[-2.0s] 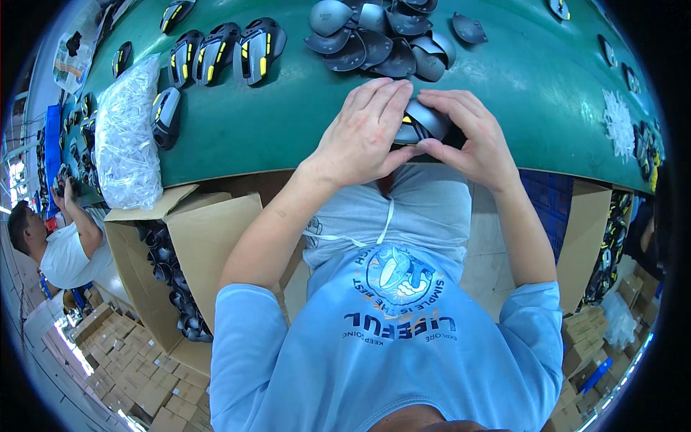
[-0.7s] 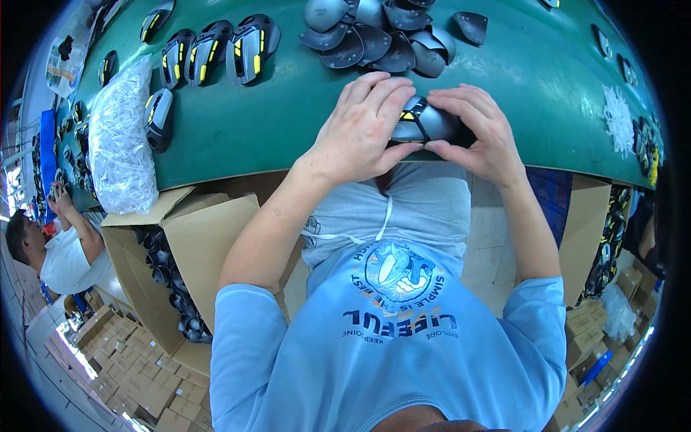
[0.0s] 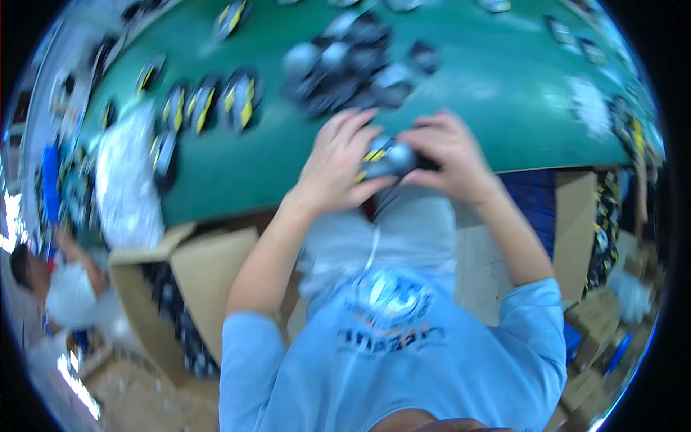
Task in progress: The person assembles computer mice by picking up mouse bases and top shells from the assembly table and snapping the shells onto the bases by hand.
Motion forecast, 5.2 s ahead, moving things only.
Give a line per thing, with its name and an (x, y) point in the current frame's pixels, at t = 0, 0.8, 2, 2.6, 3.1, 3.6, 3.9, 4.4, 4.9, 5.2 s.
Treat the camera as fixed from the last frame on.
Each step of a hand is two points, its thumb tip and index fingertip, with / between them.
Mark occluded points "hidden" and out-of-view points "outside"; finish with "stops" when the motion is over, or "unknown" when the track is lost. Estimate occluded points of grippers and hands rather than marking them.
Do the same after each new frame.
assembled grey and yellow mouse: (389, 159) (360, 164) (384, 153) (369, 154) (375, 157) (379, 164) (382, 173) (382, 161) (380, 142) (350, 25)
left hand: (383, 178)/(376, 128) (376, 175)/(362, 154) (374, 149)/(374, 141) (368, 160)/(363, 134) (393, 179)/(359, 142) (396, 189)/(361, 150) (394, 188)/(365, 155) (368, 145)/(379, 146) (382, 137)/(379, 118) outside/(346, 1)
right hand: (409, 180)/(404, 137) (390, 122)/(372, 131) (431, 96)/(396, 104) (393, 159)/(378, 157) (384, 195)/(392, 150) (389, 207)/(395, 160) (384, 203)/(397, 166) (401, 158)/(391, 147) (423, 139)/(403, 133) (552, 122)/(547, 112)

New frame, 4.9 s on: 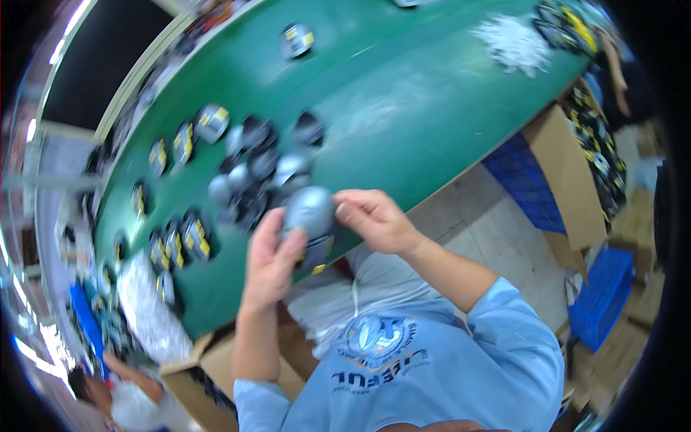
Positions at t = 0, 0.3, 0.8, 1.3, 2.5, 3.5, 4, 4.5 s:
assembled grey and yellow mouse: (310, 225) (247, 121) (364, 173) (384, 170) (183, 121) stops
black and yellow mouse base: (184, 141) (184, 141) (184, 141) (184, 141) (184, 141) (184, 141) (184, 141) (160, 167)
bunch of white plastic strips: (514, 43) (514, 43) (514, 43) (514, 43) (512, 46) (435, 84) (385, 113) (387, 114)
left hand: (297, 230)/(295, 209) (232, 103)/(232, 102) (378, 205)/(355, 140) (395, 191)/(369, 153) (295, 82)/(280, 50) (440, 133)/(420, 57) (368, 158)/(328, 88) (175, 161)/(161, 175)
right hand: (336, 211)/(322, 210) (481, 97)/(473, 88) (410, 72)/(374, 46) (490, 48)/outside (491, 51)/(509, 30) (419, 102)/(419, 72) (398, 127)/(394, 74) (459, 82)/(458, 64)

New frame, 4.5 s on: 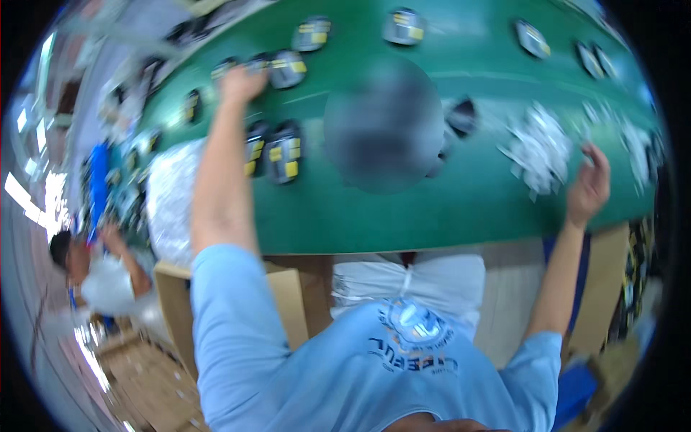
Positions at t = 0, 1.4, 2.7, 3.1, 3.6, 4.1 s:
black and yellow mouse base: (256, 67) (413, 235) (406, 236) (387, 219) (400, 249) (397, 262)
grey mouse top shell: (462, 117) (462, 117) (462, 117) (457, 113) (453, 228) (430, 250)
white plastic strip: hidden (422, 213) (405, 238) (389, 216) (409, 240) hidden
left hand: (271, 69)/(248, 76) (418, 217)/(412, 213) (394, 215)/(395, 223) (380, 192)/(387, 202) (402, 196)/(426, 216) (399, 212)/(415, 221)
right hand: (585, 158)/(590, 142) (431, 225)/(434, 219) (418, 237)/(418, 194) (470, 126)/(466, 106) (461, 196)/(439, 183) (428, 277)/(423, 231)

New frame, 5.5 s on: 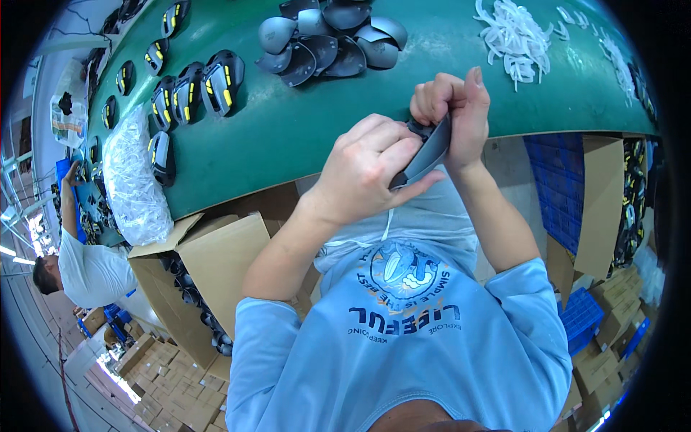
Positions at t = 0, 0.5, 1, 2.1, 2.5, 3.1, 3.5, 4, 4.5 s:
black and yellow mouse base: (419, 154) (376, 118) (383, 135) (392, 139) outside outside stops
grey mouse top shell: (439, 137) (409, 96) (385, 119) (397, 127) outside outside stops
black and yellow mouse base: hidden outside outside outside outside (164, 13) (351, 81) (388, 119) (389, 122)
left hand: (433, 177)/(416, 143) (354, 101)/(377, 92) (380, 141)/(380, 101) (399, 145)/(390, 112) outside (180, 5)/(162, 27) (371, 120)/(332, 44) (408, 138)/(372, 69) (403, 140)/(402, 93)
right hand: (480, 64)/(445, 115) (450, 87)/(407, 72) (398, 146)/(392, 130) (406, 120)/(406, 119) (433, 111)/(427, 100) (481, 69)/(501, 63) (493, 53)/(501, 58) (431, 115)/(435, 110) (422, 125)/(424, 115)

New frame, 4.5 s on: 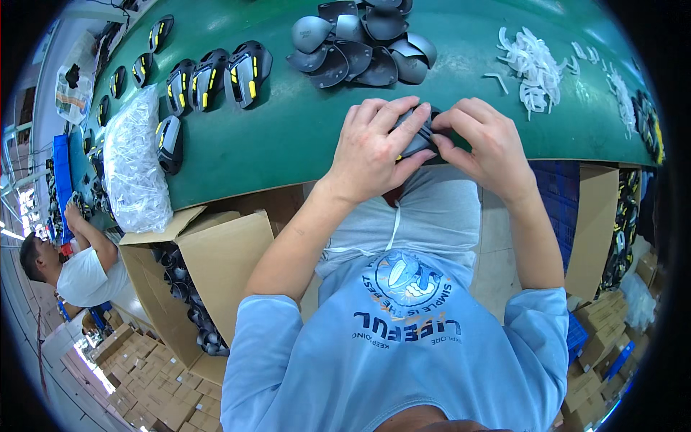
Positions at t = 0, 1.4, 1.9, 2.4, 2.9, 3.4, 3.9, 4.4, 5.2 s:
black and yellow mouse base: (416, 134) (413, 124) (415, 129) (414, 129) (416, 128) (410, 132) (432, 142) (449, 161) (404, 137)
grey mouse top shell: (421, 49) (434, 99) (431, 118) (437, 124) (450, 120) (432, 123) (460, 137) (461, 134) (437, 136)
left hand: (422, 153)/(429, 108) (416, 145)/(400, 92) (416, 148)/(403, 95) (417, 153)/(406, 98) (419, 152)/(410, 98) (413, 154)/(406, 102) (442, 165)/(423, 112) (452, 177)/(441, 142) (416, 162)/(384, 112)
right hand: (443, 141)/(446, 131) (456, 108)/(443, 70) (439, 140)/(415, 100) (444, 148)/(429, 104) (449, 139)/(439, 97) (435, 147)/(425, 99) (484, 95)/(440, 100) (490, 86)/(451, 119) (457, 134)/(445, 119)

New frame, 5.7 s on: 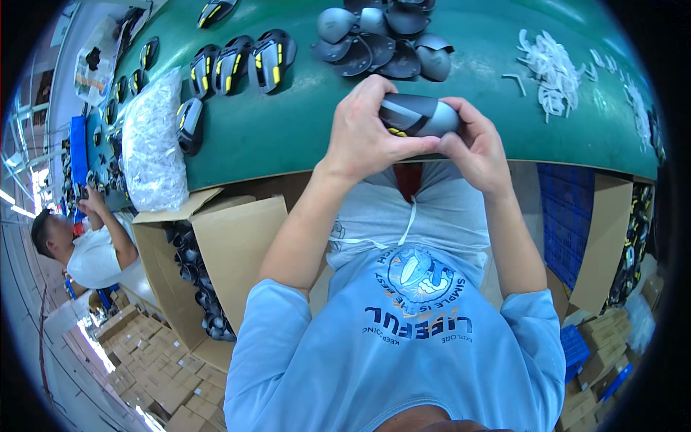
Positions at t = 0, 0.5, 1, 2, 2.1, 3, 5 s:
black and yellow mouse base: (413, 118) (410, 117) (406, 116) (401, 124) (408, 130) (425, 132) (432, 127)
grey mouse top shell: (444, 119) (440, 117) (435, 110) (424, 115) (424, 114) (458, 135) (455, 121)
left hand: (436, 143)/(390, 96) (430, 141)/(387, 100) (425, 132)/(387, 104) (412, 130)/(392, 111) (404, 120)/(397, 108) (441, 157)/(406, 95) (443, 152)/(425, 99)
right hand: (433, 135)/(433, 107) (425, 150)/(440, 109) (424, 145)/(433, 91) (450, 126)/(433, 115) (448, 136)/(433, 122) (430, 169)/(450, 136) unknown

